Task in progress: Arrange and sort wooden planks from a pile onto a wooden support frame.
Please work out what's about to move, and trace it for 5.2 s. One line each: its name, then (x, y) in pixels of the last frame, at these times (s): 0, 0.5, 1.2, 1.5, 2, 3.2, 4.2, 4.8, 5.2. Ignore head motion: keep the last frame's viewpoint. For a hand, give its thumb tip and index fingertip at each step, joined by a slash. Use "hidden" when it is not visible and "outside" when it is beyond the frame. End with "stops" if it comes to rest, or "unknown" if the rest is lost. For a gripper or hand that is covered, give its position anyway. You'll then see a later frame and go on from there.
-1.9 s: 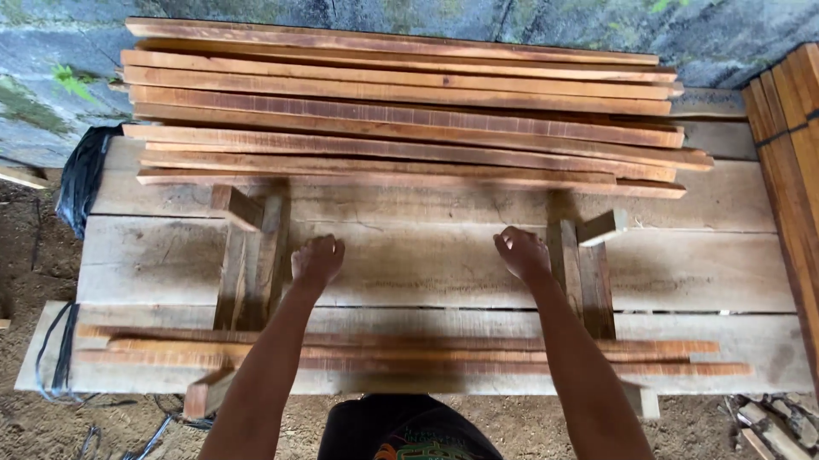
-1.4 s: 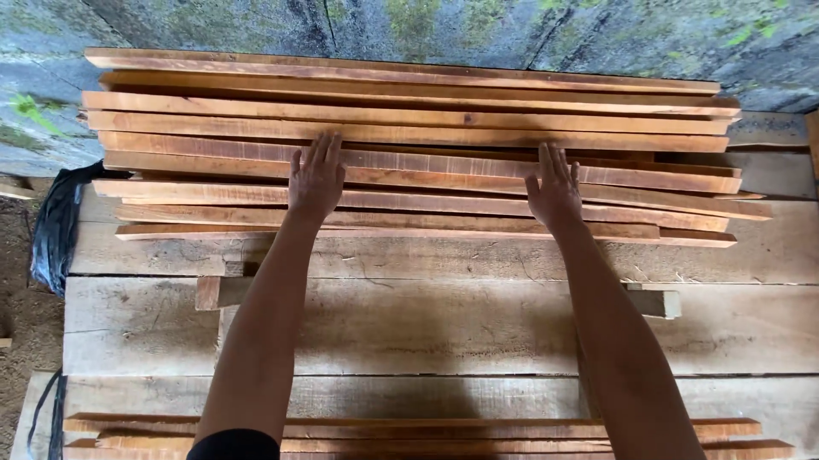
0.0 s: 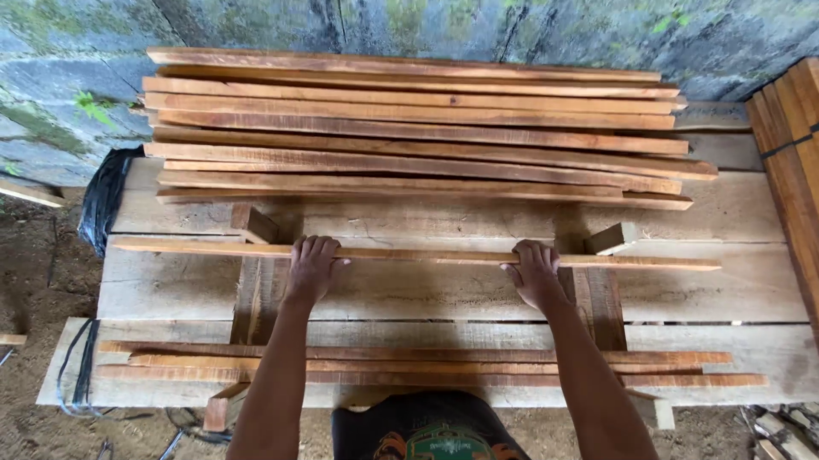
long orange wooden plank: (415, 256) (419, 257) (418, 277) (415, 279) (418, 289) (413, 333) stops
long reddish wooden plank: (412, 165) (412, 165) (412, 165) (412, 165) (412, 165) (412, 165) (413, 151) (410, 167) (397, 238)
left hand: (349, 260)/(337, 245) (349, 261)/(343, 241) (338, 289)/(338, 276) (336, 294)/(334, 277) (335, 311)/(328, 297) (331, 308)/(329, 329) (349, 156)/(340, 135) (341, 173)/(327, 159) (323, 242)/(311, 221)
right hand: (504, 268)/(515, 250) (504, 259)/(507, 247) (507, 284)/(516, 273) (503, 289)/(509, 278) (505, 298)/(508, 283) (505, 313)/(511, 322) (487, 158)/(494, 135) (491, 169)/(506, 154) (519, 243)/(537, 223)

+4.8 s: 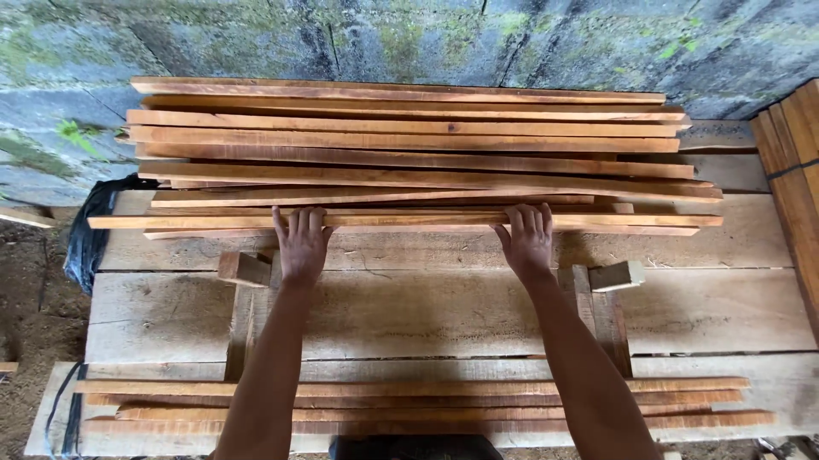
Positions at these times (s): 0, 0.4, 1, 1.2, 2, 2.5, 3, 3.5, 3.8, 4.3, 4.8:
long reddish wooden plank: (407, 220) (394, 316) (423, 306) (427, 308) (421, 342) (423, 357) (424, 362) (419, 392) (421, 388) stops
left hand: (335, 228)/(320, 214) (314, 316)/(300, 295) (343, 309)/(334, 289) (346, 311)/(342, 283) (344, 335)/(330, 327) (331, 347)/(325, 343) (344, 362)/(337, 344) (339, 367)/(334, 374) (347, 372)/(327, 387) (333, 358)/(324, 375) (345, 352)/(332, 369)
right hand: (491, 224)/(507, 209) (522, 308)/(541, 287) (500, 311)/(510, 292) (502, 304)/(507, 291) (507, 340)/(513, 321) (505, 347)/(513, 338) (499, 359)/(510, 344) (501, 367)/(515, 377) (499, 368)/(518, 391) (511, 355)/(518, 363) (507, 338)/(519, 351)

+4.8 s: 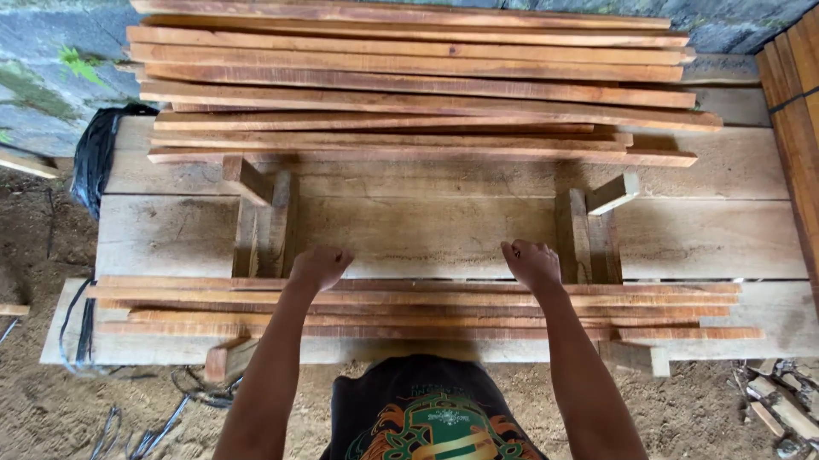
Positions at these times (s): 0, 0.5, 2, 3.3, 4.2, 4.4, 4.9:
extra-long brown wooden plank: (430, 103) (430, 103) (418, 205) (432, 232) (432, 252) (427, 260) (429, 265)
left hand: (347, 255)/(335, 273) (341, 159)/(340, 160) (341, 211)/(331, 195) (345, 234)/(341, 227) (346, 257)/(335, 244) (345, 259)/(343, 254) (342, 256)/(338, 259)
right hand: (502, 246)/(513, 261) (498, 155)/(503, 145) (508, 218)/(521, 199) (502, 241)/(516, 228) (495, 266)/(511, 249) (492, 257)/(504, 253) (501, 256)/(508, 264)

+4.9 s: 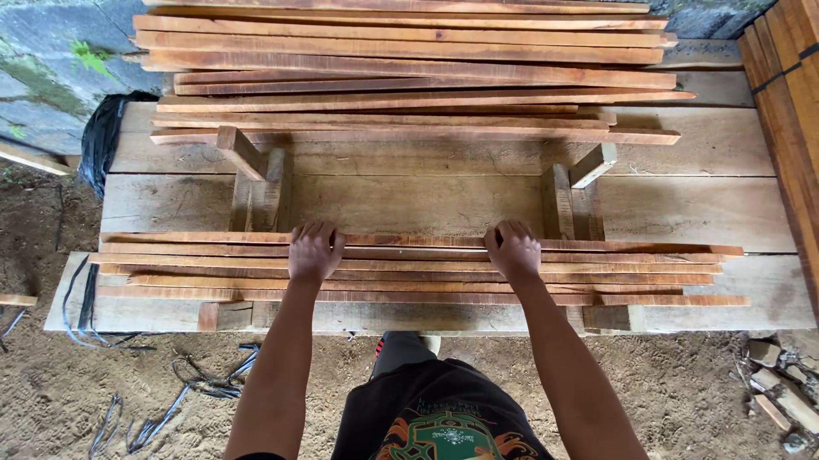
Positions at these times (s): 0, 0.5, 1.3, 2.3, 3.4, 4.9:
shorter orange wooden plank: (380, 121) (380, 121) (380, 121) (384, 116) (379, 157) (400, 198)
left hand: (338, 232)/(334, 235) (338, 231)/(332, 237) (336, 226)/(333, 236) (330, 138)/(324, 113) (345, 163)/(330, 147) (347, 205)/(345, 190)
right hand: (492, 230)/(499, 238) (498, 229)/(507, 244) (498, 227)/(505, 237) (488, 132)/(494, 102) (513, 161)/(547, 143) (495, 209)/(497, 192)

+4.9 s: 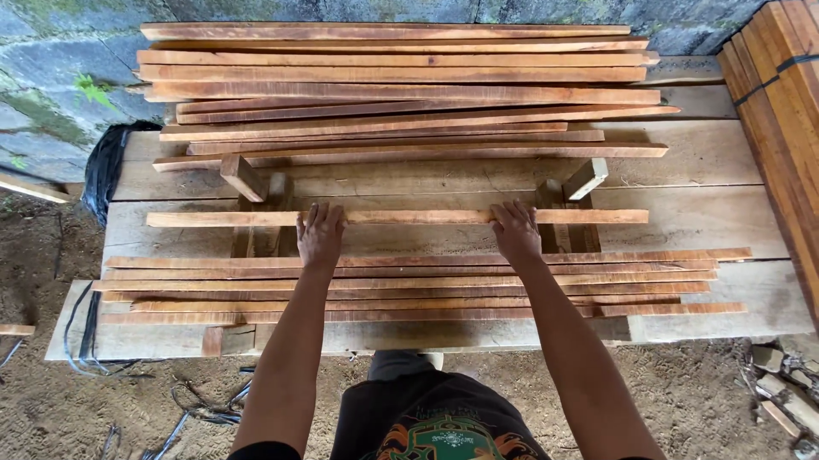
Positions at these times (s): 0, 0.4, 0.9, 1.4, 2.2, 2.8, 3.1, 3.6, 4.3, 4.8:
shorter orange wooden plank: (397, 216) (397, 224) (397, 239) (397, 243) (394, 246) stops
left hand: (344, 225)/(342, 210) (341, 228)/(337, 222) (339, 235)/(338, 234) (343, 238)/(336, 254) (340, 230)/(335, 237) (343, 230)/(336, 238) (344, 230)/(336, 239) (345, 224)/(335, 239) (327, 142)/(326, 142) (325, 76)/(317, 46)
right hand: (491, 224)/(492, 207) (490, 226)/(495, 217) (485, 244)/(497, 227) (481, 240)/(490, 251) (478, 234)/(496, 238) (466, 258)/(488, 244) (470, 268)/(482, 243) (479, 225)/(497, 239) (481, 135)/(485, 128) (470, 81)/(476, 56)

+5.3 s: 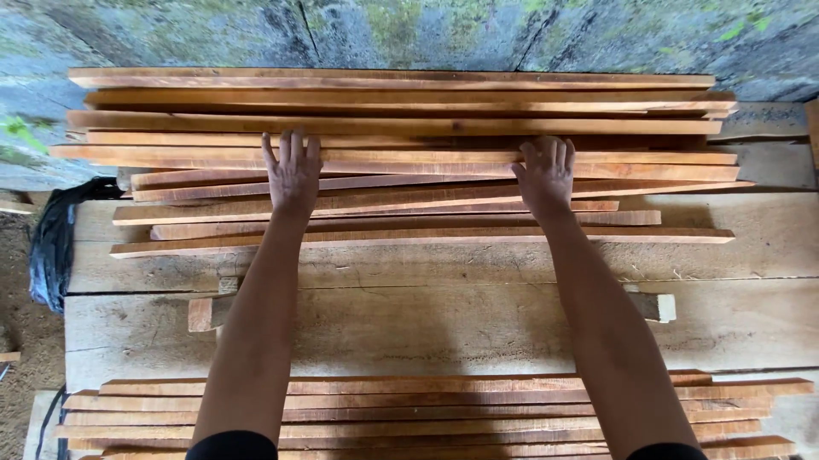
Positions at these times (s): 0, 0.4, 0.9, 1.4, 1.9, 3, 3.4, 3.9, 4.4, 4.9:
long golden wooden plank: (394, 156) (399, 226) (391, 341) (417, 324) (417, 335) (418, 371) (418, 380) (421, 383) (417, 379) (417, 386)
left hand: (317, 161)/(312, 144) (306, 238)/(292, 222) (317, 364)/(288, 341) (338, 345)/(322, 324) (332, 353)/(326, 332) (343, 384)/(331, 378) (335, 381)/(329, 389) (331, 385)/(323, 387) stops
right hand: (511, 163)/(524, 144) (535, 240)/(557, 219) (517, 361)/(553, 341) (510, 345)/(528, 322) (521, 353)/(529, 336) (519, 378)/(532, 375) (522, 379)/(534, 389) (526, 379)/(537, 388) (484, 402)/(510, 391) (473, 444)/(490, 402)

